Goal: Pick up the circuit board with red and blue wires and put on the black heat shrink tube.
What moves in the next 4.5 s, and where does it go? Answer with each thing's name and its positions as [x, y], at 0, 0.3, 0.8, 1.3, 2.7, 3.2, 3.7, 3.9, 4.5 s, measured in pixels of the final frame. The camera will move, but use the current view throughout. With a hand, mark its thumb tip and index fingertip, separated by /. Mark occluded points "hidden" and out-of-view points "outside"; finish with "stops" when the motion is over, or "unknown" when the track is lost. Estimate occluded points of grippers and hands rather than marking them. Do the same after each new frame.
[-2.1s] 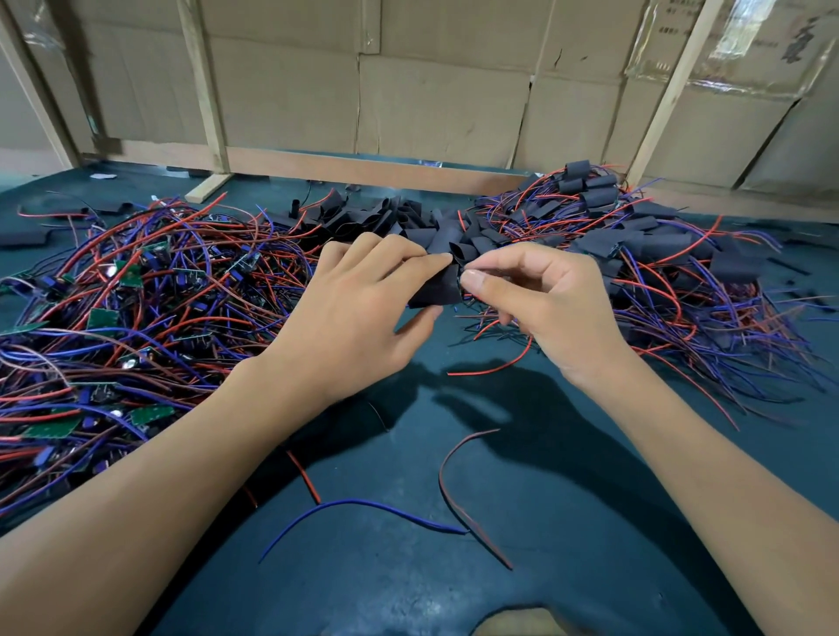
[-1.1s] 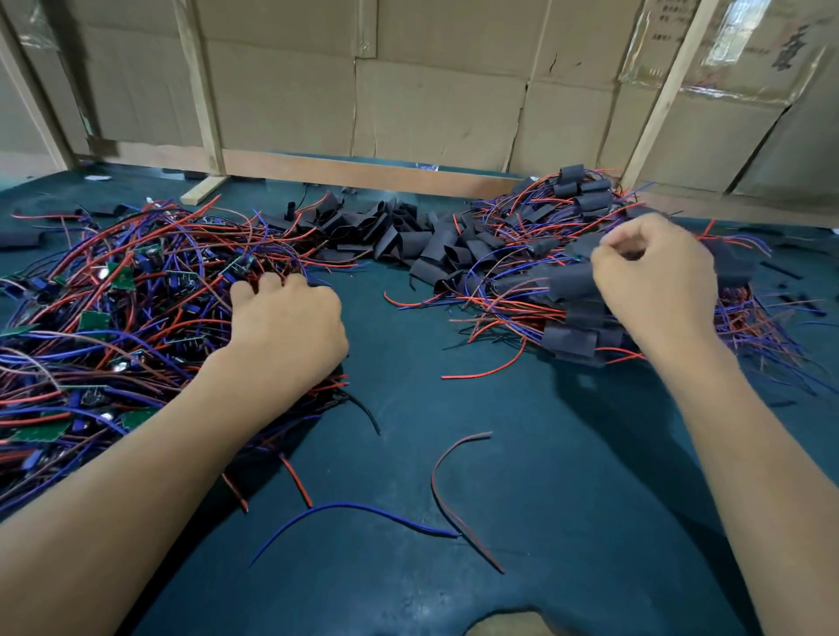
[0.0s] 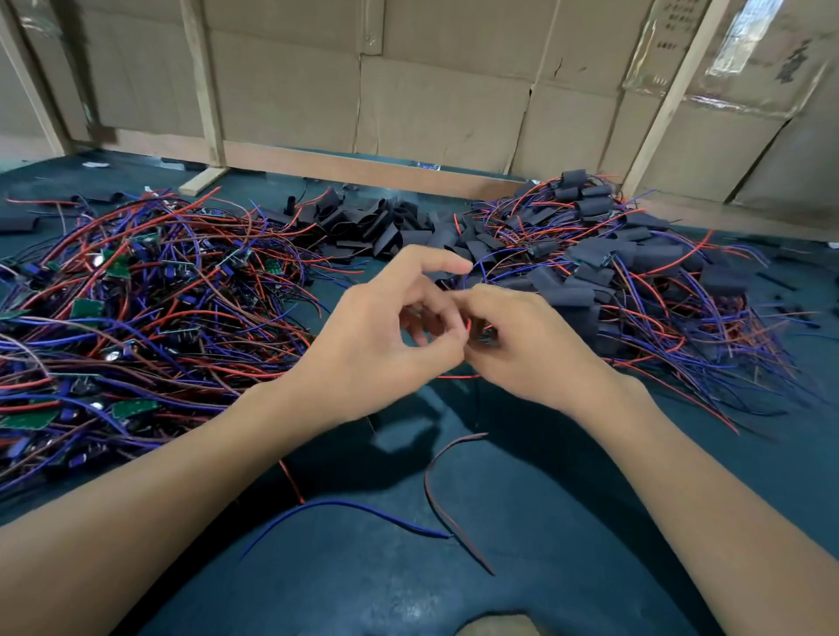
small circuit board with wires: [477, 330] [427, 293] [456, 258] [485, 271] [606, 259] [628, 253] [574, 274] [536, 249] [538, 237]
black heat shrink tube: hidden hidden hidden hidden [411, 269] [419, 275] [426, 289] [400, 268] [399, 267]
left hand: [460, 332]/[465, 271] [413, 320]/[429, 271] [427, 284]/[429, 288] [451, 311]/[450, 312] [402, 287]/[409, 248] [409, 289]/[422, 250] [412, 287]/[431, 279] [387, 268]/[403, 257] [384, 268]/[403, 251]
right hand: [454, 337]/[429, 315] [472, 285]/[453, 286] [525, 254]/[515, 225] [455, 278]/[438, 284] [477, 272]/[488, 272] [487, 259]/[503, 258] [448, 290]/[456, 288] [463, 267]/[463, 266] [556, 217]/[531, 234]

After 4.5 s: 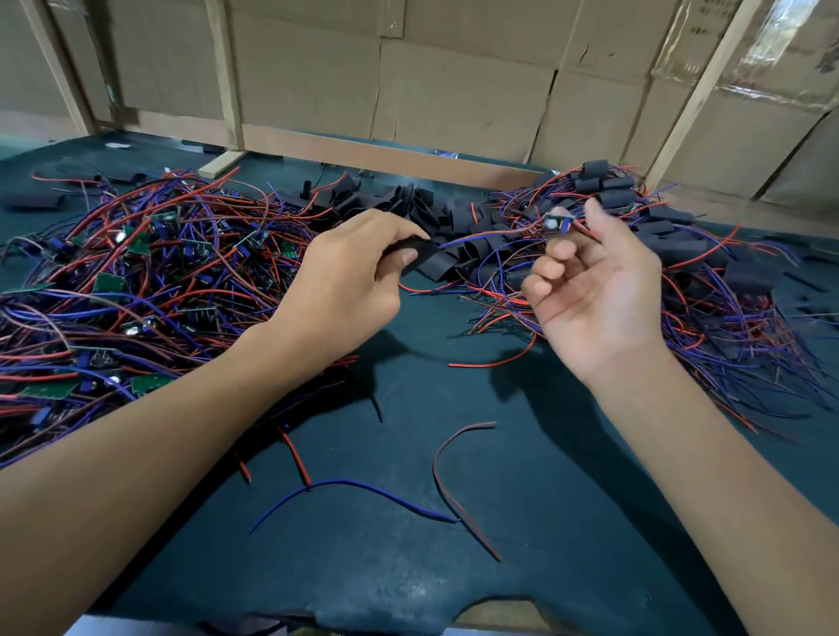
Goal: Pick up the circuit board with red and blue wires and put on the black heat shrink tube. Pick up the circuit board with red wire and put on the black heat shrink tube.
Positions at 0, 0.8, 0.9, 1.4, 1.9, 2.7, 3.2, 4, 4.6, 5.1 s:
small circuit board with wires: [557, 224] [466, 251] [466, 258] [472, 263] [656, 244] hidden hidden hidden hidden hidden
black heat shrink tube: [413, 252] [443, 254] [449, 259] [462, 267] [646, 245] hidden hidden hidden hidden hidden
small circuit board with wires: hidden hidden hidden hidden hidden hidden hidden [413, 252] [442, 278] [445, 342]
left hand: [398, 252]/[417, 235] [429, 260]/[445, 214] [433, 266]/[451, 223] [453, 278]/[472, 230] [359, 298]/[357, 295] [331, 270]/[328, 254] [331, 246]/[341, 234] [434, 294]/[434, 238] [428, 278]/[403, 284] [455, 343]/[465, 328]
right hand: [577, 204]/[550, 221] [481, 260]/[473, 268] [478, 263]/[470, 267] [484, 254]/[484, 243] [678, 226]/[718, 219] [460, 314]/[439, 312] [469, 307]/[449, 305] [521, 232]/[504, 241] [547, 228]/[578, 169] [437, 363]/[439, 343]

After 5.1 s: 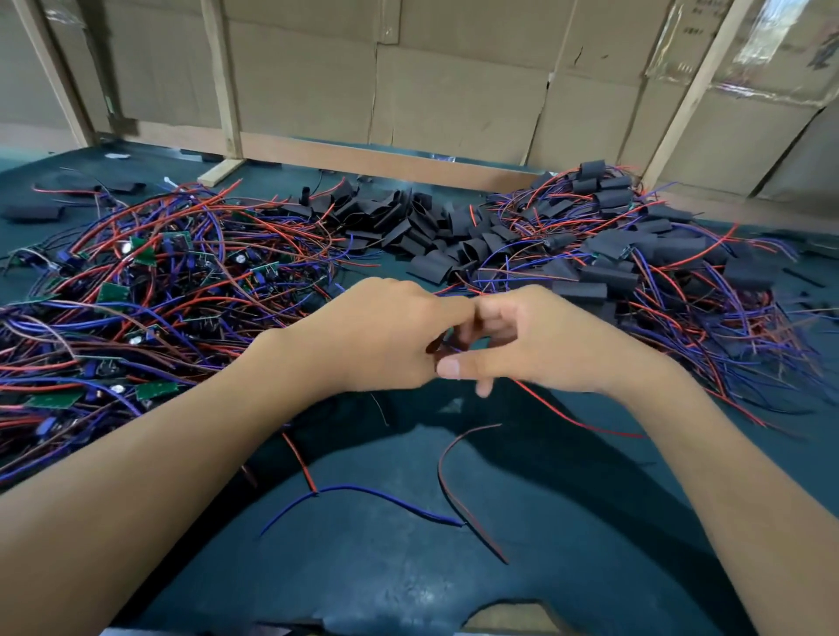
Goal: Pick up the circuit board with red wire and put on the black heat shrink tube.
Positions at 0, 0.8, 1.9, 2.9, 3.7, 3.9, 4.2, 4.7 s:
small circuit board with wires: [447, 345] hidden hidden [463, 266] [444, 280] [455, 273] [445, 287] [443, 278]
black heat shrink tube: hidden [442, 273] [421, 302] [387, 252] [427, 281] [432, 277] [432, 289] [431, 281]
left hand: [457, 346]/[466, 331] [424, 282]/[429, 279] [423, 306]/[436, 288] [387, 273]/[385, 227] [410, 292]/[422, 247] [416, 289]/[426, 246] [413, 295]/[431, 264] [416, 289]/[428, 255]
right hand: [439, 366]/[441, 347] [457, 294]/[441, 315] [451, 295]/[460, 308] [475, 284]/[484, 273] [462, 294]/[461, 273] [468, 289]/[467, 269] [450, 304]/[455, 284] [452, 292]/[446, 274]

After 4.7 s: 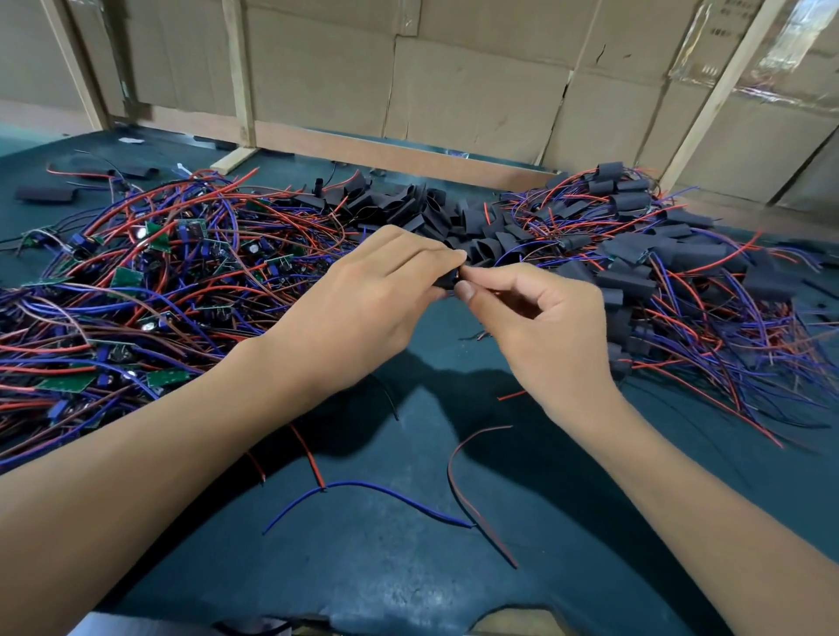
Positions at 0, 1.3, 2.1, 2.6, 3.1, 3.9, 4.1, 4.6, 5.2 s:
small circuit board with wires: hidden hidden [492, 305] [502, 336] hidden hidden hidden hidden [521, 338]
black heat shrink tube: hidden hidden hidden hidden [470, 250] [432, 257] [434, 291] [429, 289] [402, 259]
left hand: [431, 285]/[445, 251] [417, 291]/[454, 249] [422, 282]/[412, 286] [395, 361]/[445, 369] [475, 266]/[455, 250] [428, 284]/[439, 246] [432, 312]/[436, 285] [446, 306]/[437, 298] [401, 263]/[407, 273]
right hand: [468, 290]/[462, 272] [449, 309]/[455, 270] [539, 237]/[561, 202] [450, 330]/[463, 351] [503, 336]/[451, 312] [486, 280]/[490, 299] [504, 260]/[511, 276] [489, 282]/[506, 302] [468, 350]/[489, 357]

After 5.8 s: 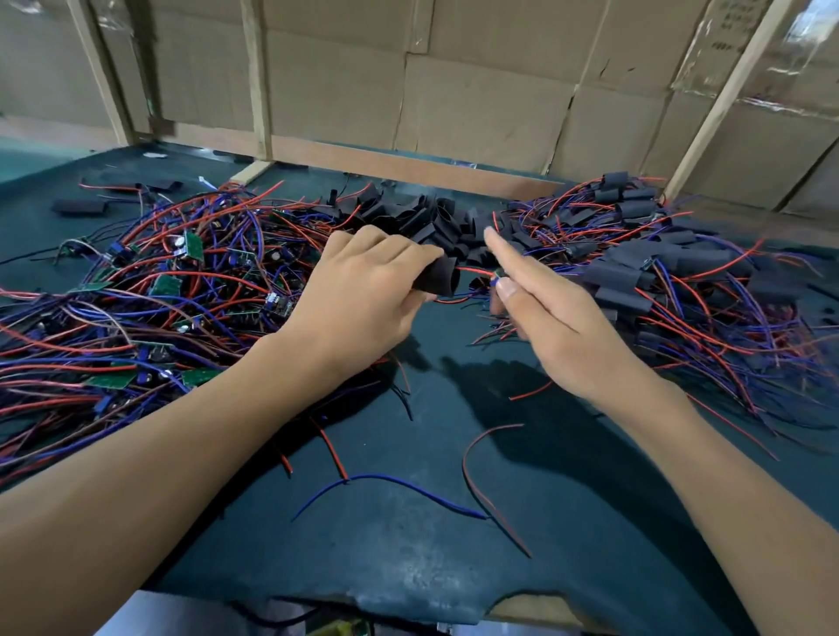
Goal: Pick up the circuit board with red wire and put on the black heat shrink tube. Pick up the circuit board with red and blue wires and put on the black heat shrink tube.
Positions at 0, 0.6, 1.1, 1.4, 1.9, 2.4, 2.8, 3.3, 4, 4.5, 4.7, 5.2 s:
small circuit board with wires: [499, 283] [477, 283] [479, 294] [478, 291] [477, 302] [515, 265] hidden hidden hidden hidden hidden hidden
black heat shrink tube: [437, 275] [441, 282] [450, 290] [451, 288] [458, 301] [499, 266] [660, 258] hidden hidden hidden hidden hidden
small circuit board with wires: hidden hidden hidden hidden hidden hidden hidden hidden [528, 263] [516, 298] [523, 278] [551, 254]
left hand: [420, 296]/[428, 251] [433, 299]/[438, 260] [428, 289]/[428, 284] [432, 279]/[436, 276] [441, 287]/[446, 281] [445, 282]/[449, 222] [356, 298]/[347, 280] [375, 275]/[381, 264] [414, 206]/[424, 204] [419, 266]/[428, 259] [434, 267]/[419, 268] [436, 279]/[435, 257]
right hand: [498, 285]/[484, 230] [496, 291]/[486, 274] [497, 301]/[487, 286] [494, 298]/[487, 279] [483, 301]/[485, 291] [536, 259]/[536, 233] [660, 258]/[657, 242] [493, 311]/[475, 303] [490, 289]/[490, 283] [502, 293]/[483, 280] [491, 297]/[486, 264] [519, 265]/[516, 242]

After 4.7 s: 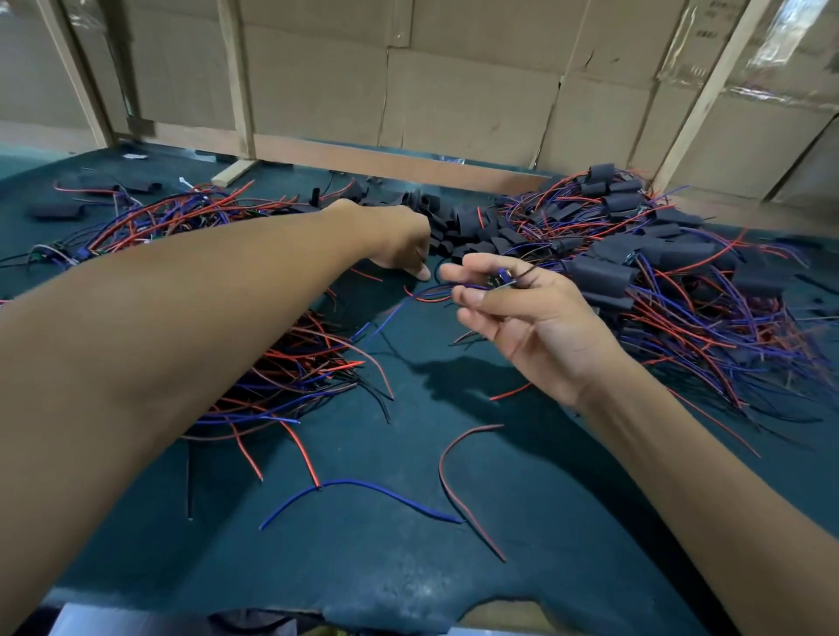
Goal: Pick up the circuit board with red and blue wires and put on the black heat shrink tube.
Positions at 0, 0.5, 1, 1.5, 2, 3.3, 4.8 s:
small circuit board with wires: [501, 278] [529, 253] [560, 224] [549, 240] hidden [571, 281] [469, 256]
black heat shrink tube: hidden [415, 261] [425, 292] [435, 297] [447, 313] [438, 301] [428, 279]
left hand: [419, 266]/[404, 267] [420, 278]/[419, 256] [438, 315]/[440, 273] [444, 321]/[452, 290] [458, 338]/[461, 306] [443, 300]/[452, 298] [433, 292]/[427, 251]
right hand: [469, 298]/[463, 265] [496, 265]/[494, 241] [527, 230]/[504, 239] [472, 275]/[464, 267] [517, 238]/[509, 244] [481, 292]/[465, 243] [480, 274]/[478, 242]

